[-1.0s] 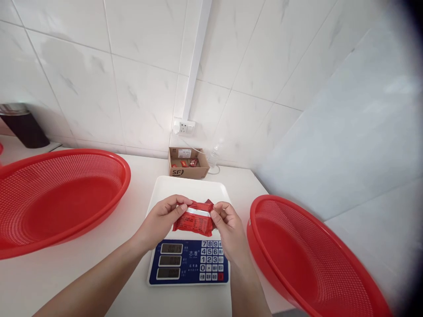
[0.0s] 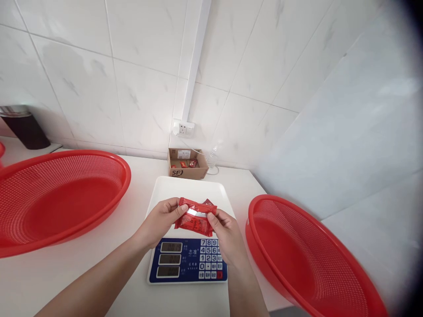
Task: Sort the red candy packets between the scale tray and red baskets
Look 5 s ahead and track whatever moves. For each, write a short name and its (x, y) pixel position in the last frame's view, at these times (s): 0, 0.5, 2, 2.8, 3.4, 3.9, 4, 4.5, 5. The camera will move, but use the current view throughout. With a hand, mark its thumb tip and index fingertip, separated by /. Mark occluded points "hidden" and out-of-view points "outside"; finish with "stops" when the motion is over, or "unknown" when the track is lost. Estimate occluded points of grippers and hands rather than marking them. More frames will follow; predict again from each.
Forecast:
bright red candy packet with white seam: (196, 217) (196, 215) (188, 207) (180, 198) (191, 212) (195, 205) (195, 208) (195, 203) (194, 210)
left hand: (191, 203)/(193, 210) (194, 209)/(196, 206) (188, 212)/(176, 182) (181, 197)/(173, 179) (186, 197)/(192, 207) (181, 195)/(182, 189) (181, 194)/(186, 192) (189, 204)/(183, 183) (194, 202)/(193, 205)
right hand: (208, 212)/(199, 208) (209, 207)/(200, 205) (195, 205)/(191, 203) (210, 204)/(212, 194) (203, 201)/(199, 210) (204, 206)/(198, 202) (202, 212)/(194, 208) (207, 205)/(202, 196) (205, 208)/(200, 208)

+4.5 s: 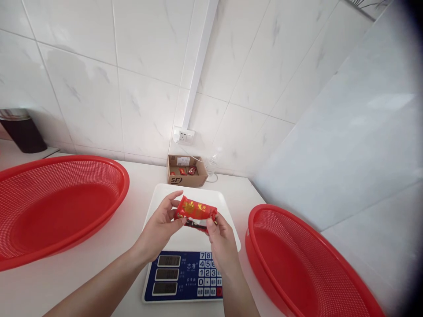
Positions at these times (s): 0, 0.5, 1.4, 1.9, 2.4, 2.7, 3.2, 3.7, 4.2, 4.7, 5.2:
bright red candy packet with white seam: (196, 214) (195, 222) (204, 219) (200, 221) (197, 214) (204, 211) (202, 216) (198, 223) (196, 225) (192, 206) (194, 206)
left hand: (190, 215)/(184, 192) (196, 214)/(194, 216) (206, 222)/(207, 216) (206, 220)/(209, 213) (200, 212)/(203, 207) (204, 222)/(203, 214) (202, 226)/(199, 223) (194, 207)/(192, 217) (195, 206)/(195, 213) (192, 203)/(192, 201) (192, 205)/(193, 201)
right hand: (209, 216)/(203, 206) (207, 220)/(201, 219) (210, 218)/(204, 214) (207, 219)/(202, 219) (205, 221)/(199, 218) (208, 218)/(204, 217) (210, 216)/(204, 212) (206, 217)/(201, 217) (208, 209)/(198, 213) (198, 200)/(191, 201) (196, 203)/(192, 202)

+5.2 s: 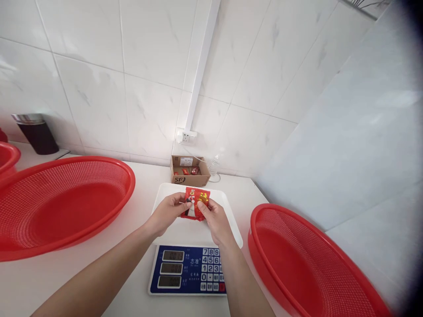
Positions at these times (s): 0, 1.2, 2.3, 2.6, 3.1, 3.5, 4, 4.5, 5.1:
bright red candy packet with white seam: (196, 203) (202, 203) (207, 216) (205, 208) (198, 215) (203, 208) (203, 203) (200, 209) (200, 214)
left hand: (195, 201)/(196, 198) (195, 213)/(198, 197) (203, 215)/(197, 214) (195, 200)/(202, 208) (198, 201)/(199, 209) (201, 210)/(201, 208) (200, 210)/(199, 203) (195, 206)/(194, 198) (197, 211)/(197, 210)
right hand: (198, 200)/(194, 200) (207, 207)/(206, 200) (210, 205)/(201, 204) (208, 202)/(207, 200) (214, 201)/(206, 207) (212, 205)/(206, 207) (208, 208)/(205, 201) (206, 212)/(205, 206) (205, 211)/(201, 205)

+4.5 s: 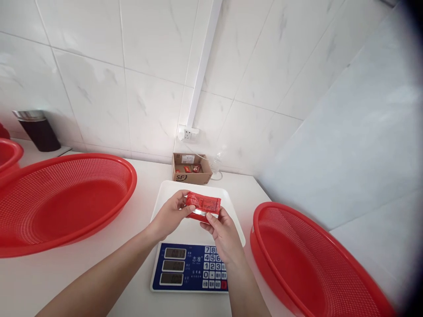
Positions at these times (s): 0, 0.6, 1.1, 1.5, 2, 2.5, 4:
bright red candy packet with white seam: (203, 207) (202, 212) (203, 216) (204, 214) (203, 211) (204, 212) (206, 207)
left hand: (197, 204)/(196, 196) (200, 210)/(199, 208) (203, 210)/(201, 212) (202, 205)/(201, 207) (204, 212)/(202, 205) (194, 199)/(201, 206) (201, 208)/(194, 210)
right hand: (208, 210)/(208, 205) (207, 210)/(204, 204) (208, 210)/(205, 209) (213, 207)/(205, 203) (211, 209)/(202, 206) (218, 207)/(204, 209) (214, 203)/(208, 208)

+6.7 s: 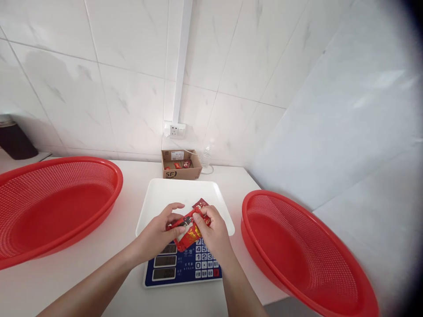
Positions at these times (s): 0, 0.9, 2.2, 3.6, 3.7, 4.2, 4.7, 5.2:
bright red candy packet with white seam: (188, 231) (179, 213) hidden hidden hidden (165, 207) stops
dark red candy packet with gold lettering: (201, 206) (204, 205) (188, 211) (191, 217) (191, 217) (193, 209) (191, 207) (192, 219)
left hand: (187, 224)/(185, 208) (184, 223)/(188, 211) (195, 216)/(190, 205) (190, 201)/(189, 213) (189, 199)/(186, 213) (186, 197)/(187, 205) (186, 201)/(185, 200) (188, 202)/(186, 213)
right hand: (195, 212)/(195, 218) (195, 214)/(190, 203) (195, 207)/(198, 219) (200, 206)/(203, 221) (200, 206)/(203, 221) (198, 208)/(194, 218) (197, 206)/(195, 217) (197, 206)/(200, 219)

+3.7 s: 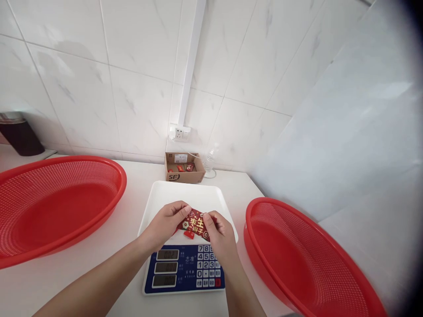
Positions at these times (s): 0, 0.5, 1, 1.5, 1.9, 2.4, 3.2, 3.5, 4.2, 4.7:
dark red candy packet with gold lettering: (196, 224) (199, 215) (196, 213) (196, 226) (196, 218) (195, 220) (192, 213) (194, 221) (197, 219) (200, 227)
left hand: (194, 205)/(190, 219) (191, 202)/(191, 211) (191, 206)/(190, 205) (193, 208)/(190, 219) (189, 202)/(188, 214) (186, 203)/(188, 212) (195, 215)/(190, 191) (198, 228)/(194, 197) (201, 218)/(202, 217) (202, 226)/(202, 226)
right hand: (205, 212)/(207, 228) (203, 214)/(198, 224) (203, 212)/(199, 223) (202, 212)/(204, 225) (199, 216)/(194, 220) (197, 219)/(194, 229) (200, 212)/(200, 217) (198, 213)/(199, 223) (199, 214)/(193, 220) (198, 215)/(190, 221)

